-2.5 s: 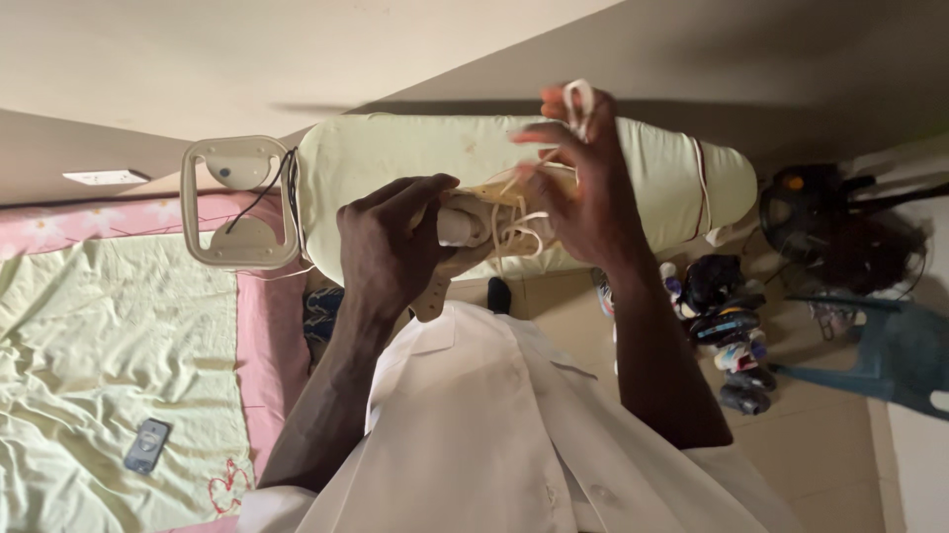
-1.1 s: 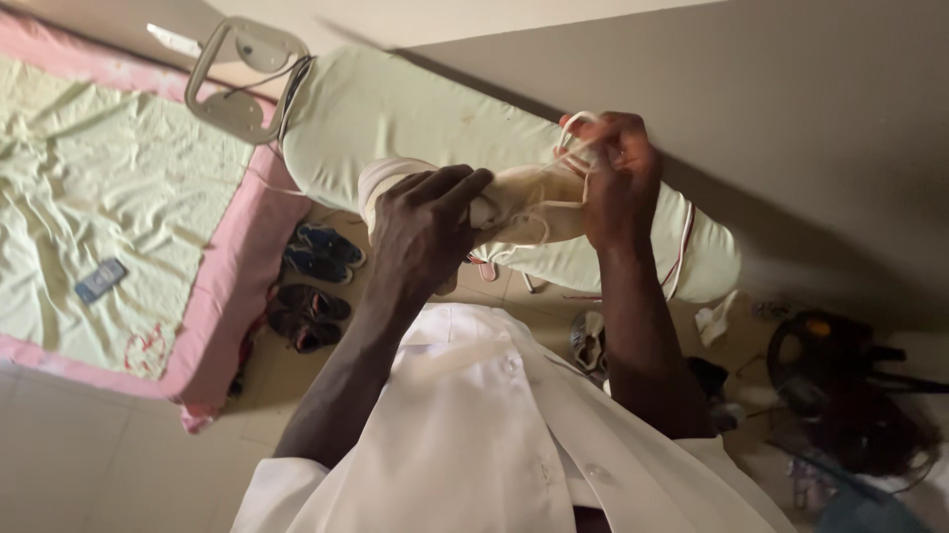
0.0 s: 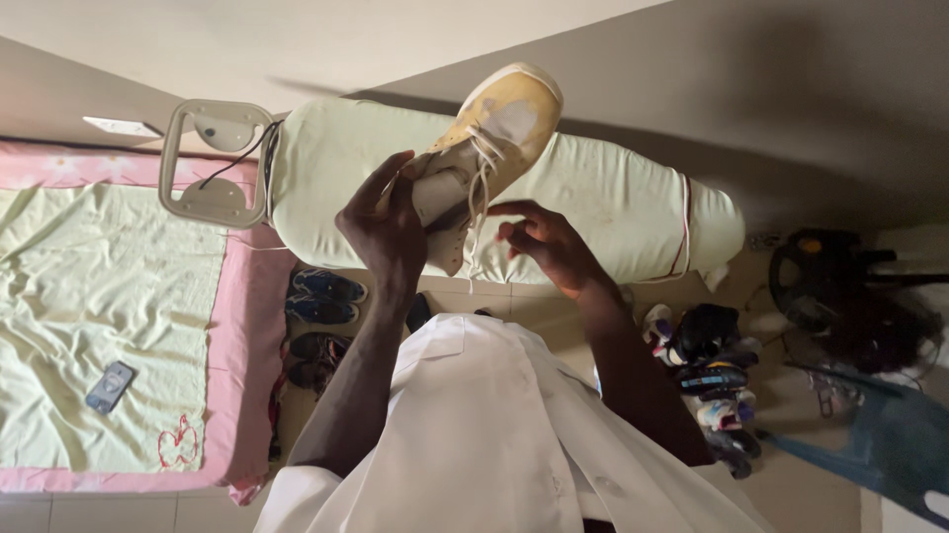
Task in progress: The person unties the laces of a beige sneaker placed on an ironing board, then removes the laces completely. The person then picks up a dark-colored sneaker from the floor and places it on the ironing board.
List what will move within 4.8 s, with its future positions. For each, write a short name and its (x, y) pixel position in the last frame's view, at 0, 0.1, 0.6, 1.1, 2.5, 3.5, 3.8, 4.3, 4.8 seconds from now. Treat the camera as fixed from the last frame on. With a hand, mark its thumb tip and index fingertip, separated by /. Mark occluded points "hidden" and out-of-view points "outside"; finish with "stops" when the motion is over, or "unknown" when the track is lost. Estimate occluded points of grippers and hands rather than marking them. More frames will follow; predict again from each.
beige sneaker: (477, 160) (479, 152) (525, 174) (539, 190) (593, 179) (602, 186) (615, 181) (609, 191) (605, 189)
white shoelace: (480, 181) (481, 176) (496, 189) (508, 214) (567, 211) (571, 219) (580, 180) (575, 211) (569, 233)
left hand: (406, 175)/(406, 154) (405, 171)/(405, 150) (448, 169)/(458, 141) (518, 191)/(525, 179) (585, 178)/(581, 158) (591, 189)/(586, 159) (559, 148)/(556, 138) (576, 167)/(564, 165) (587, 190)/(583, 177)
right hand: (505, 234)/(491, 210) (512, 208)/(506, 188) (527, 209)/(534, 178) (545, 221)/(554, 164) (612, 187)/(606, 161) (616, 187)/(614, 163) (627, 189)/(628, 157) (624, 193)/(628, 173) (616, 196)/(618, 165)

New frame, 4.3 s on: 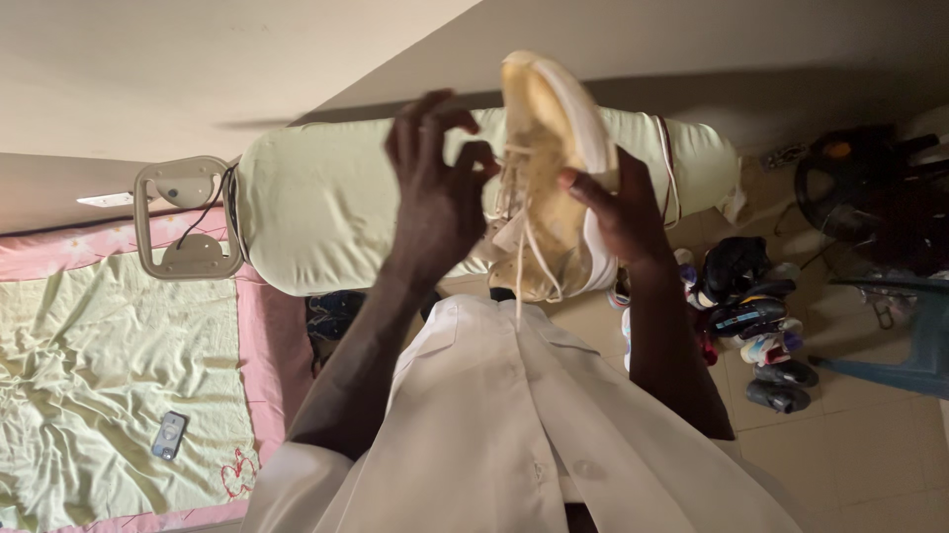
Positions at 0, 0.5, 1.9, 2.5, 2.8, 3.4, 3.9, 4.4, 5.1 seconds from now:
beige sneaker: (552, 178) (540, 180) (542, 182) (546, 171) (538, 159) (544, 143) (541, 157) (539, 156) (520, 154)
white shoelace: (517, 207) (510, 234) (511, 251) (511, 262) (503, 272) (487, 114) (490, 276) (487, 277) (481, 170)
left hand: (504, 164)/(489, 166) (516, 188)/(505, 177) (524, 190)/(507, 171) (525, 198)/(516, 169) (510, 171)/(503, 162) (508, 169)/(502, 160) (500, 197)/(508, 158) (509, 184)/(515, 157) (468, 157)/(473, 147)
right hand: (565, 178)/(570, 154) (549, 186)/(551, 151) (548, 190)/(546, 163) (544, 186)/(555, 140) (534, 181)/(551, 131) (533, 165)/(572, 111) (530, 170)/(562, 124) (532, 174)/(564, 125) (511, 178)/(550, 127)

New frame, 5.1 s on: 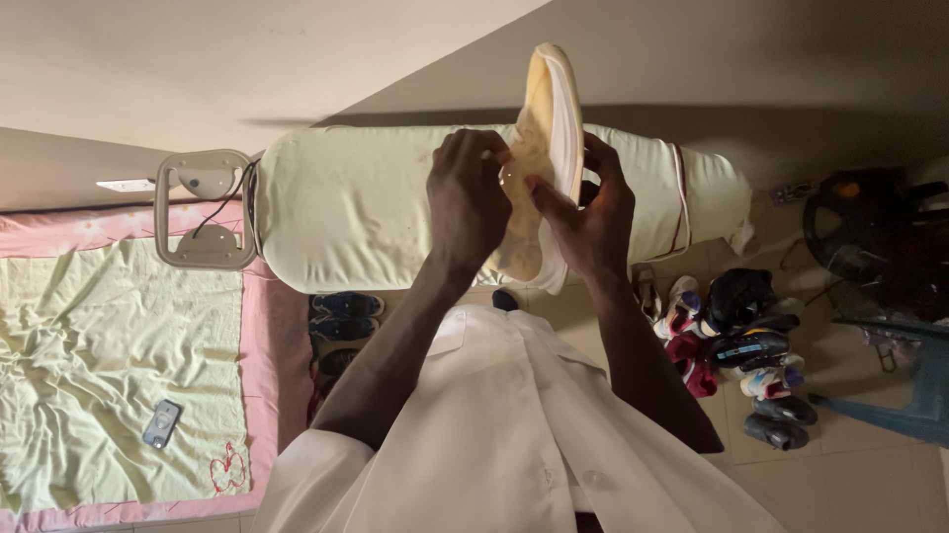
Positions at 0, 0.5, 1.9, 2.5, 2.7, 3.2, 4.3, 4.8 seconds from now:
beige sneaker: (543, 163) (542, 165) (579, 156) (579, 150) (570, 150) (519, 147) (498, 171) (494, 173)
white shoelace: (504, 175) hidden (552, 161) (567, 149) (562, 150) (534, 165) (539, 152) (550, 151)
left hand: (492, 161)/(499, 151) (515, 173)/(516, 164) (476, 149)/(445, 104) (497, 180)/(484, 158) (501, 206)/(510, 156) (458, 182)/(456, 128) (447, 166)/(446, 154) (440, 168)/(439, 155)
right hand: (532, 185)/(575, 139) (532, 186)/(573, 132) (615, 154)/(616, 135) (643, 157)/(614, 125) (645, 158)/(603, 119) (601, 145)/(620, 128) (547, 167)/(563, 148) (568, 151)/(576, 142)

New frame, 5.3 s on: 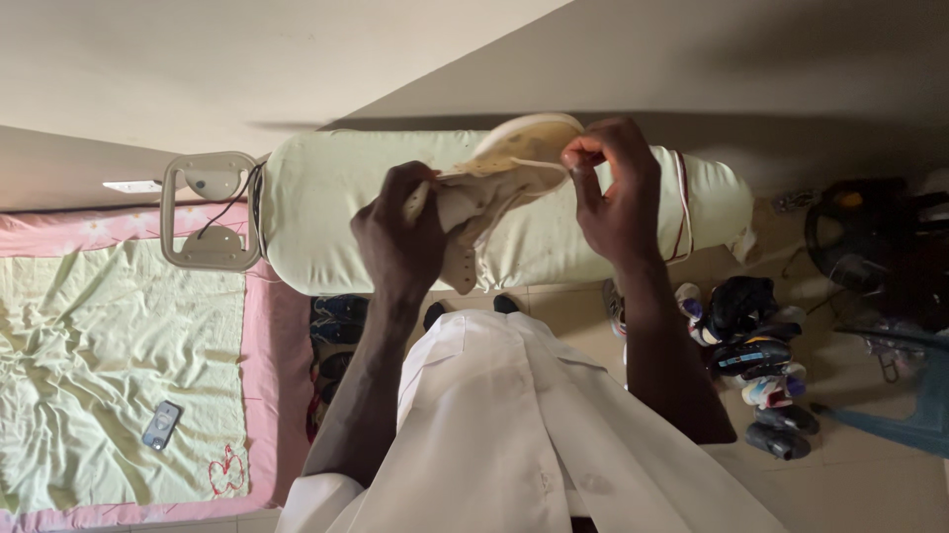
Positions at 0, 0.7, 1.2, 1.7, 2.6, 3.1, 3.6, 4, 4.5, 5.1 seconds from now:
beige sneaker: (486, 187) (491, 192) (491, 197) (494, 200) (490, 201) (492, 201) (492, 203) (491, 203) (456, 202) (451, 173)
white shoelace: (546, 166) (572, 163) (557, 153) (561, 150) (547, 157) (563, 193) (595, 183) (605, 149) (487, 205) (482, 134)
left hand: (432, 184)/(429, 170) (440, 189)/(440, 174) (441, 194)/(443, 179) (442, 196)/(442, 182) (439, 196)/(439, 182) (442, 195)/(440, 181) (442, 196)/(443, 185) (443, 201)/(446, 189) (396, 209)/(389, 202) (413, 222)/(412, 211)
right hand: (564, 152)/(569, 146) (544, 178)/(561, 132) (566, 159)/(577, 127) (570, 155)/(574, 131) (532, 164)/(541, 154) (531, 169)/(540, 160) (532, 161)/(539, 160) (568, 145)/(560, 151) (557, 189)/(589, 167) (468, 204)/(496, 179)

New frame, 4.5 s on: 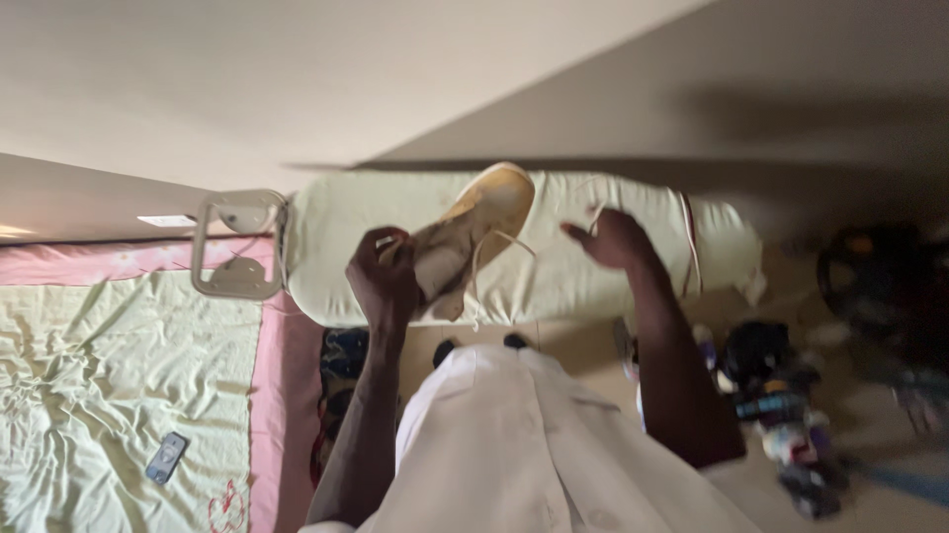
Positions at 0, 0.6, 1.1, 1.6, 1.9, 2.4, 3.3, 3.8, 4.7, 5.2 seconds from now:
beige sneaker: (467, 234) (462, 206) (466, 224) (455, 232) (451, 235) (439, 225) (444, 243) (444, 241) (453, 244) (457, 240)
white shoelace: (497, 237) (492, 171) (491, 194) (489, 216) (493, 211) (500, 215) (465, 227) (469, 210) (465, 230) (464, 230)
left hand: (410, 239)/(403, 233) (426, 252)/(425, 242) (417, 198)/(416, 161) (410, 207)/(423, 179) (399, 215)/(411, 179) (395, 206)/(400, 179) (374, 207)/(425, 156) (377, 195)/(434, 160) (391, 183)/(438, 163) (403, 174)/(440, 158)
right hand: (562, 223)/(593, 203) (477, 236)/(504, 212) (518, 219)/(507, 202) (494, 223)/(496, 210) (509, 201)/(511, 206) (534, 222)/(538, 226) (473, 218)/(469, 204) (498, 184)/(502, 160) (485, 208)/(485, 198) (480, 219)/(478, 203)

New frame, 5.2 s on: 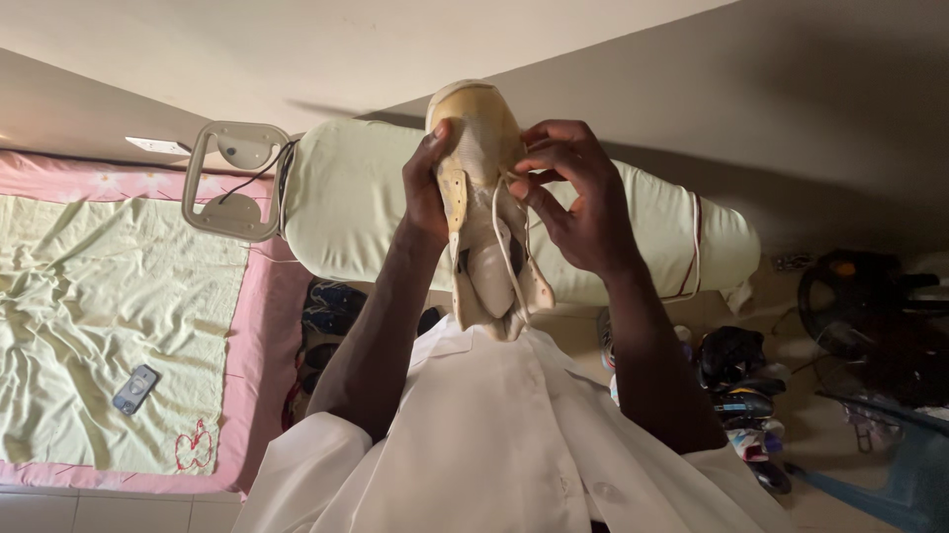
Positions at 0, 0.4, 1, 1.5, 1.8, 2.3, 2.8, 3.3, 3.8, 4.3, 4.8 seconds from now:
white shoelace: (501, 192) (515, 183) (501, 189) (510, 179) (511, 184) (514, 180) (528, 173) (522, 171) (524, 170) (533, 168) (536, 166)
left hand: (440, 125)/(479, 115) (434, 128)/(488, 113) (429, 129)/(470, 120) (433, 128)/(487, 116) (438, 127)/(482, 114) (437, 124)/(486, 112) (444, 127)/(494, 116) (440, 129)/(504, 122) (442, 129)/(503, 123) (444, 127)/(501, 122) (443, 126)/(496, 114)
right hand: (519, 183)/(521, 165) (541, 161)/(539, 154) (516, 183)/(516, 164) (544, 165)/(544, 139) (529, 172)/(530, 162) (532, 179)/(533, 153) (557, 162)/(560, 132) (565, 148)/(566, 135) (567, 148)/(561, 145) (570, 144)/(564, 142) (571, 144)/(567, 139)

